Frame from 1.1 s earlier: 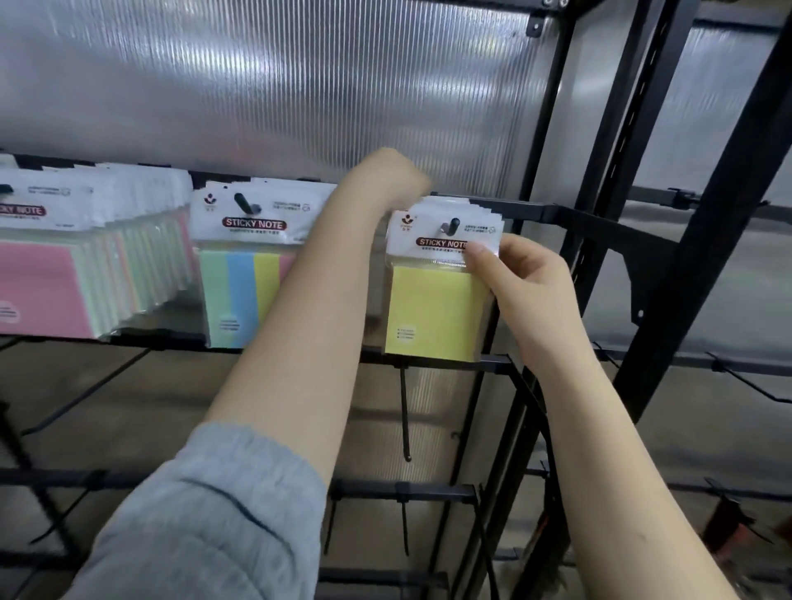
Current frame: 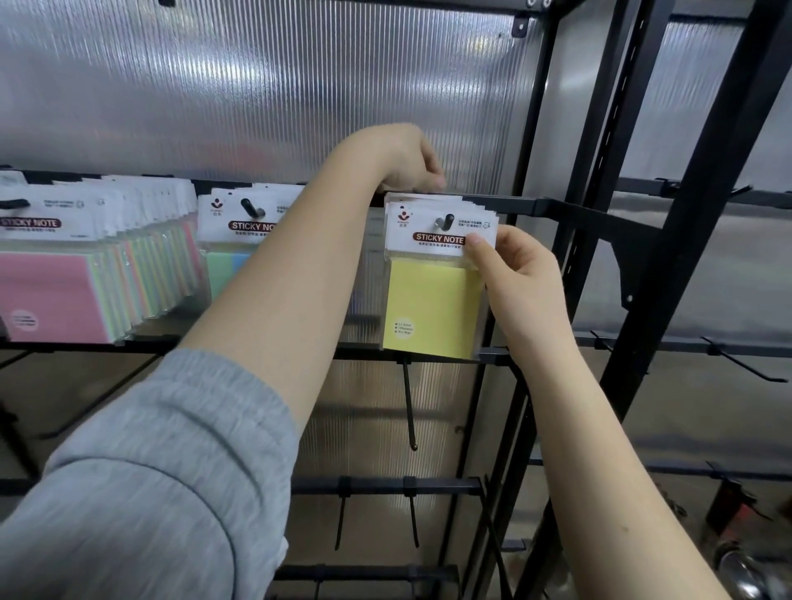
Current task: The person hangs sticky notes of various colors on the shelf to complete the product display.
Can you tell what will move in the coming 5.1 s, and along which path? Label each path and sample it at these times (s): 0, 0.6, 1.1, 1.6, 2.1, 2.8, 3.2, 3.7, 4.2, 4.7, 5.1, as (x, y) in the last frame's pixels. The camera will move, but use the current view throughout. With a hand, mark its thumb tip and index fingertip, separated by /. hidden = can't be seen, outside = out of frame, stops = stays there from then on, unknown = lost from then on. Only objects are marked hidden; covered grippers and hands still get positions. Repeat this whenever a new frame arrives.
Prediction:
left hand: (447, 185)/(444, 190) (402, 145)/(415, 146) (291, 271)/(308, 281) (306, 527)/(324, 532) outside outside outside outside outside outside outside
right hand: (468, 233)/(459, 229) (461, 235)/(479, 236) (543, 347)/(519, 348) outside outside outside outside outside outside outside outside

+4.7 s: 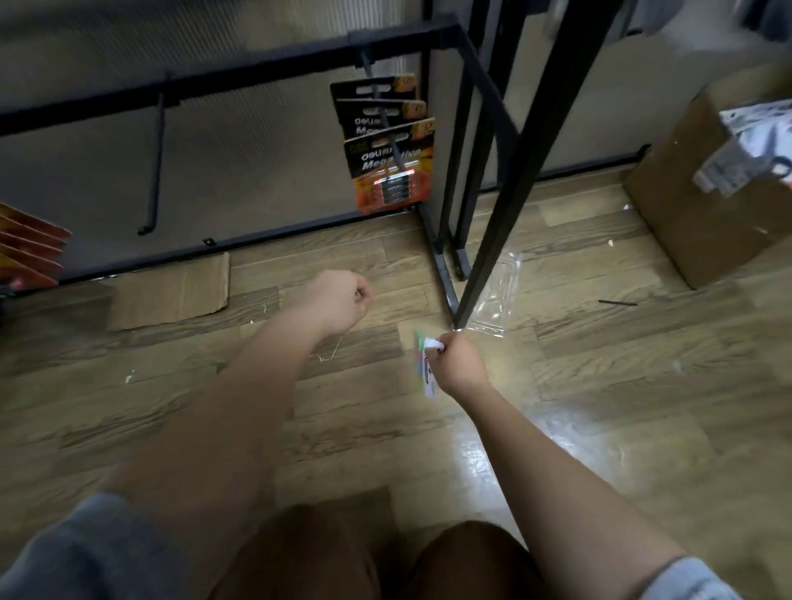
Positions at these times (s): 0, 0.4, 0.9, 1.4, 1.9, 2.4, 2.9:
left hand: (369, 294)/(374, 298) (361, 82)/(398, 129) unknown
right hand: (435, 345)/(439, 365) (699, 256)/(733, 298) unknown

